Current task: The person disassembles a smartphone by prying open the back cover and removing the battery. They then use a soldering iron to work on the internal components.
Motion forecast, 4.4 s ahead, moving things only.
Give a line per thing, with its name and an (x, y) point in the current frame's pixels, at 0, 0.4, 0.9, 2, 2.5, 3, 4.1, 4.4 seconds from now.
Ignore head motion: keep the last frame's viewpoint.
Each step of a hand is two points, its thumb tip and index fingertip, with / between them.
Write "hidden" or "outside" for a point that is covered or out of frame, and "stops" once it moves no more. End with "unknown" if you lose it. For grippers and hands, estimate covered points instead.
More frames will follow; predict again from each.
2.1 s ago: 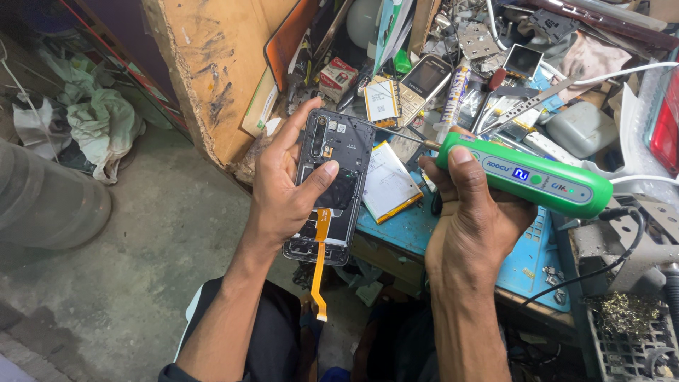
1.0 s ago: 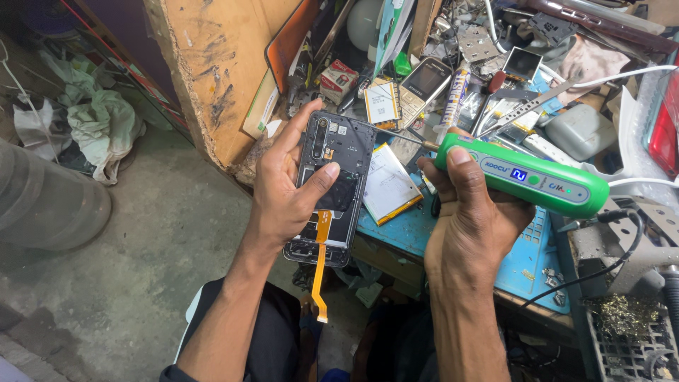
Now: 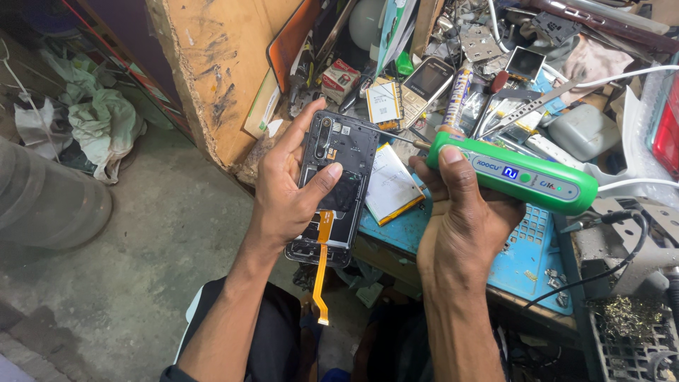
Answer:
right hand: (451, 152)/(468, 136) (449, 153)/(473, 135) (447, 149)/(464, 134) (446, 151)/(462, 137) (446, 148)/(467, 130) (440, 148)/(462, 131) (429, 152)/(466, 130) (434, 152)/(466, 131)

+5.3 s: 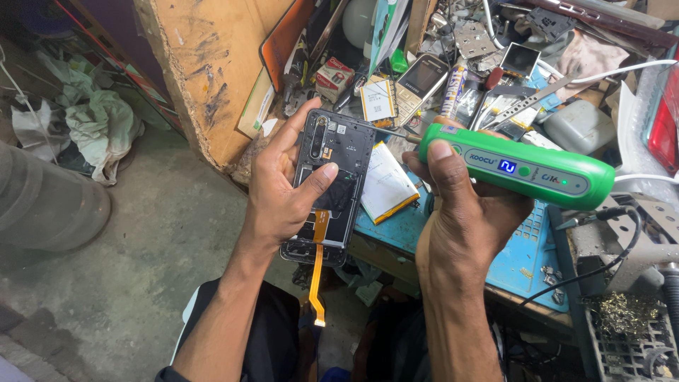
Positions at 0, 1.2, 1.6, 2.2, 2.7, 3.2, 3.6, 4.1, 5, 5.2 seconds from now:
green electric rotary tool with thin metal tip: (510, 166) (505, 160) (498, 156) (489, 160) (483, 165) (477, 171) (522, 170) (513, 168) (525, 174) (524, 175)
left hand: (339, 166)/(317, 101) (334, 157)/(317, 106) (313, 141)/(313, 138) (306, 138)/(308, 147) (302, 131)/(306, 145) (293, 130)/(301, 143) (288, 123)/(296, 142) (286, 133)/(291, 138) (339, 144)/(303, 126) (344, 148)/(301, 121)
right hand: (441, 149)/(477, 128) (443, 145)/(464, 124) (436, 146)/(449, 129) (425, 150)/(444, 137) (422, 153)/(440, 141) (418, 154)/(441, 140) (456, 152)/(472, 136) (444, 152)/(476, 132) (452, 152)/(498, 138) (450, 155)/(498, 139)

